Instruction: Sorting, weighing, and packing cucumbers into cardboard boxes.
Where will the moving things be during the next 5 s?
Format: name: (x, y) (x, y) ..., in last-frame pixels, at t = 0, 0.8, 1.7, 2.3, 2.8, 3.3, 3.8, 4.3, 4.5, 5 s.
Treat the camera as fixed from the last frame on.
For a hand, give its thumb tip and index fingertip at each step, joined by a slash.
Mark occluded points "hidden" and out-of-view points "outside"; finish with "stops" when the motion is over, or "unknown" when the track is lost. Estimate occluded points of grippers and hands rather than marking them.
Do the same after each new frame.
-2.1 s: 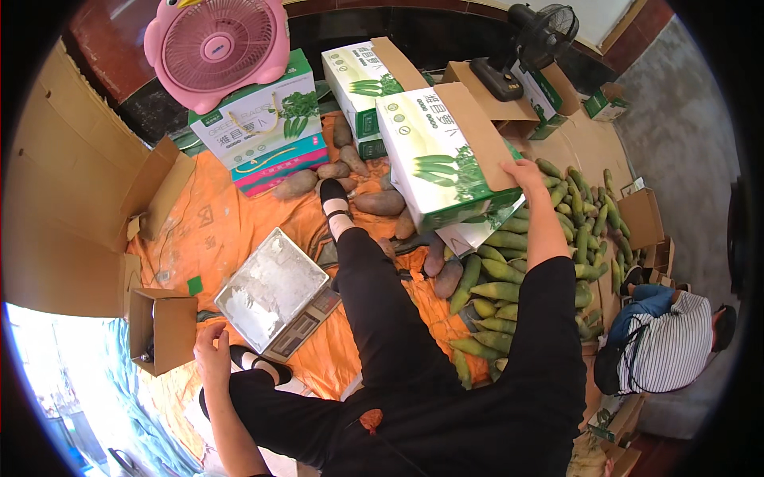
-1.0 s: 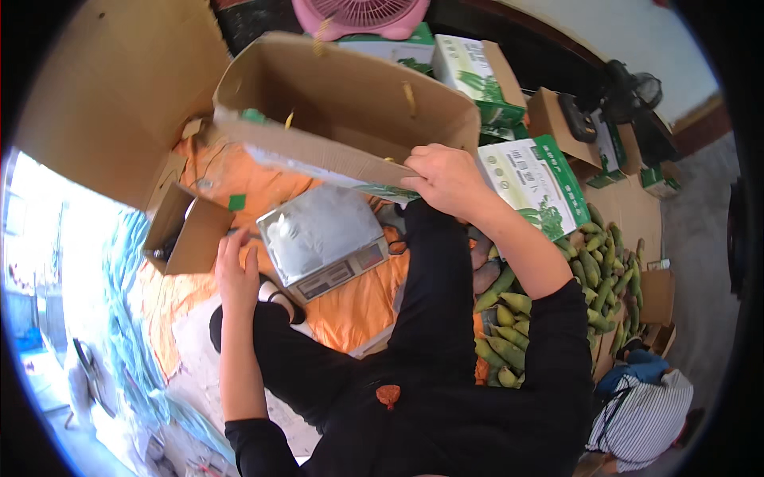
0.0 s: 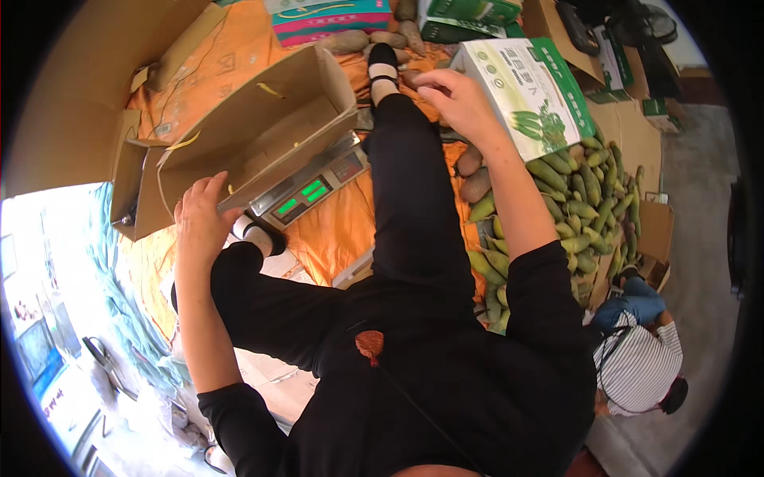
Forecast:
open cardboard gift box with yellow handles: (257, 137) (260, 140) (258, 143) (267, 143) (243, 147) (263, 141) stops
white and green printed box with green flap: (525, 95) (525, 95) (525, 95) (525, 95) (525, 95) (525, 95) (525, 95) (510, 84) (508, 82) (520, 66)
green radish with thin root: hidden (429, 213) (454, 87) (271, 163) (273, 141) stops
left hand: (234, 214)/(223, 175) (242, 203)/(237, 198) (246, 210)/(248, 201) (254, 210)/(253, 202) (249, 208)/(242, 200) (249, 205)/(244, 198) (243, 207)/(240, 203) stops
right hand: (421, 93)/(417, 86) (427, 228)/(441, 222) (445, 112)/(459, 70) (270, 164)/(261, 151) (298, 123)/(289, 101) (452, 182)/(456, 174) (505, 156)/(511, 166) (452, 135)/(461, 135) (515, 144)/(523, 157) (547, 130)/(547, 127)

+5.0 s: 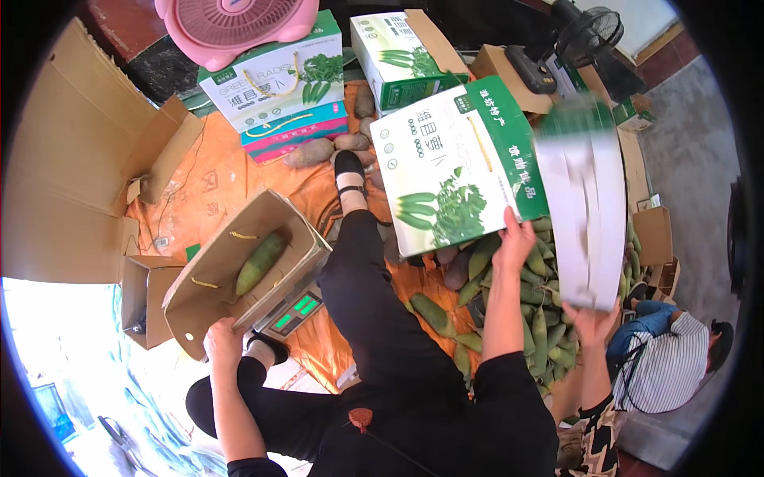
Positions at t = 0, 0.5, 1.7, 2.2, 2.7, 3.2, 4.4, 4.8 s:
open cardboard gift box with yellow handles: (246, 272) (241, 270) (245, 274) (248, 272) (245, 270) (242, 269) (233, 281) (253, 276)
white and green printed box with green flap: (460, 167) (445, 185) (408, 88) stops
green radish with yellowish tip: (432, 315) (432, 315) (432, 315) (432, 315) (417, 306) (412, 229) (289, 266) (289, 266)
right hand: (510, 207)/(509, 204) (510, 234)/(509, 228) (478, 133)/(479, 126) (457, 313)/(464, 308) (433, 324)/(443, 304) (436, 246)/(442, 214) (275, 261)/(268, 238) (487, 241)/(499, 237)

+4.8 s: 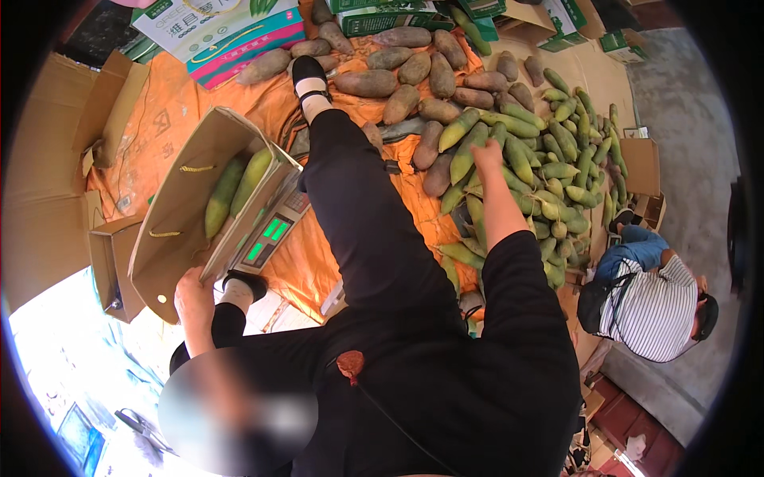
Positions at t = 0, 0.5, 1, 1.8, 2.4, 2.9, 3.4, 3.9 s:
long green radish: (495, 143) (491, 153) (454, 117) (212, 240) (236, 228) stops
curved green radish with long root: hidden hidden hidden hidden hidden (478, 137) (501, 153) (480, 137)
right hand: (471, 145)/(485, 141) (474, 162)/(480, 167) (459, 149)/(459, 139) (203, 228)/(201, 215) (403, 128)/(407, 114) (463, 139)/(482, 128) (482, 151)/(506, 148) (466, 143)/(484, 135)

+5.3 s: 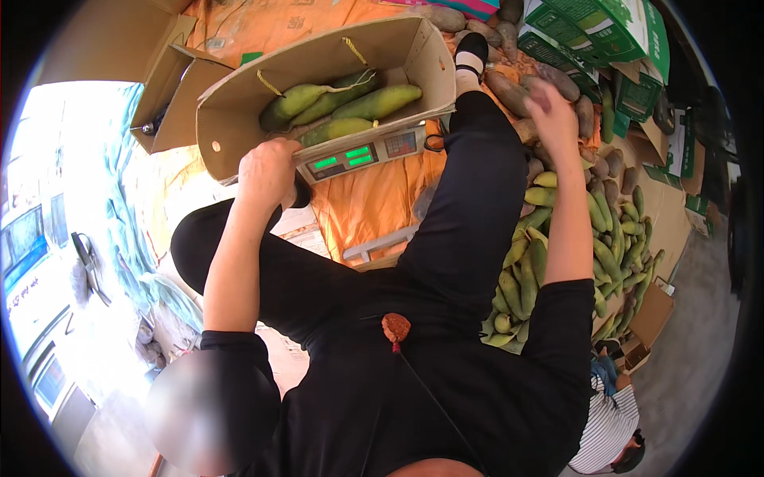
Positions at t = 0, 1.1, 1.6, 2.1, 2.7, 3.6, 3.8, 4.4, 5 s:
open cardboard gift box with yellow handles: (325, 95) (325, 95) (321, 94) (318, 96) (322, 98) (322, 94) (349, 87) (319, 95) (316, 99)
thick green radish: (542, 197) (553, 182) (583, 116) (348, 80) (309, 119) stops
tapered light green radish: (490, 185) (490, 185) (490, 185) (490, 185) (490, 185) (490, 185) (500, 178) (525, 159) (370, 39)
left hand: (294, 160)/(298, 150) (293, 162)/(295, 155) (295, 160)/(297, 153) (296, 158)/(299, 151) (298, 162)/(299, 149) (283, 171)/(281, 149) (289, 167)/(289, 146) (287, 169)/(289, 151) (289, 165)/(292, 151)
right hand: (531, 104)/(533, 85) (540, 197)/(545, 177) (606, 129)/(618, 114) (346, 76)/(356, 45) (538, 99)/(536, 90) (480, 202)/(489, 201) (474, 203)/(488, 201) (504, 181)/(518, 164) (393, 87)/(372, 27)

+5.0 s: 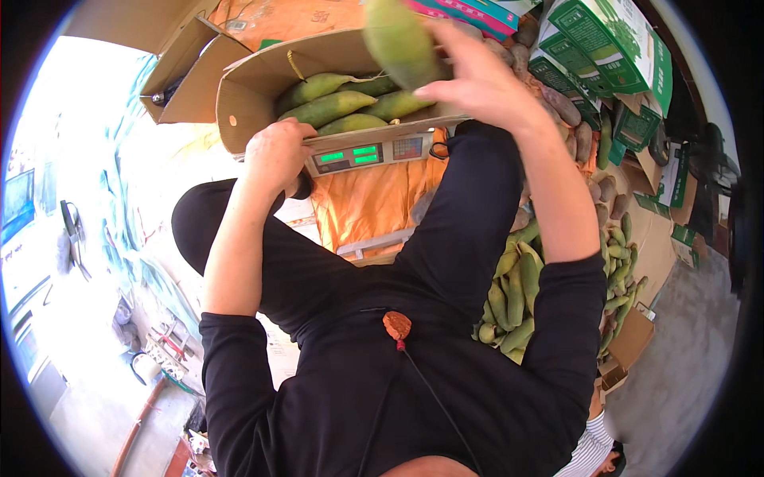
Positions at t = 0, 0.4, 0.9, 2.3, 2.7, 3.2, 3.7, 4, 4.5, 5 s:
open cardboard gift box with yellow handles: (340, 89) (342, 91) (365, 84) (350, 87) (346, 87) (347, 88) (345, 87) (346, 87) (353, 86) (369, 91)
tapered light green radish: (400, 42) (372, 106) stops
yellowish green radish: (552, 197) (552, 197) (552, 197) (540, 190) (548, 111) (404, 69) (383, 72) stops
right hand: (425, 87)/(414, 30) (449, 74)/(445, 41) (525, 199)/(530, 194) (539, 202)/(532, 199) (562, 155)/(539, 130) (394, 100)/(387, 91) (559, 163)/(563, 154) (536, 216)/(539, 212) (514, 229)/(517, 225) (512, 213)/(513, 209)

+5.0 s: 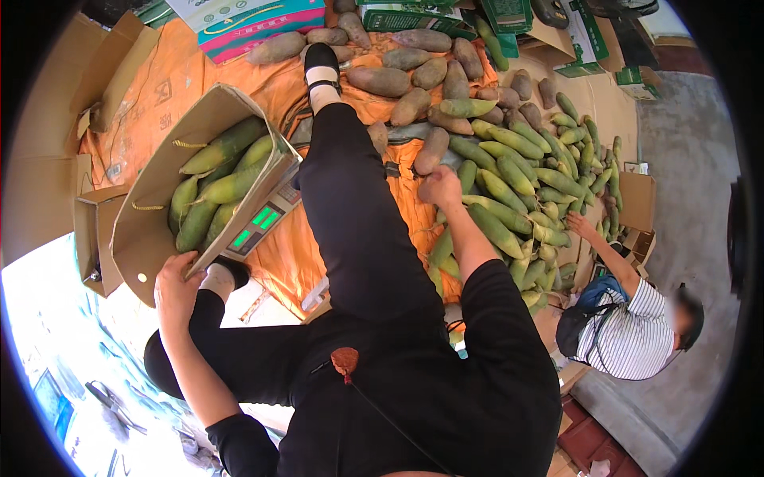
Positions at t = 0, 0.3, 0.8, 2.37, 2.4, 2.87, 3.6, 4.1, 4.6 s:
open cardboard gift box with yellow handles: (205, 191) (199, 190) (192, 194) (188, 203) (189, 202) (171, 220) (190, 197) (120, 268) (166, 378)
left hand: (199, 276)/(191, 255) (201, 278)/(195, 260) (204, 277)/(201, 262) (211, 264)/(209, 256) (211, 264)/(209, 256) (148, 268)/(139, 257) (149, 255)/(149, 261) (115, 312)/(116, 312) (179, 422)/(176, 419)
right hand: (433, 177)/(433, 172) (455, 122)/(452, 105) (456, 112)/(454, 105) (240, 180)/(224, 166) (243, 179)/(227, 164) (250, 91)/(261, 75) (280, 94)/(284, 92) (157, 126)/(171, 119) (158, 311)/(162, 298)

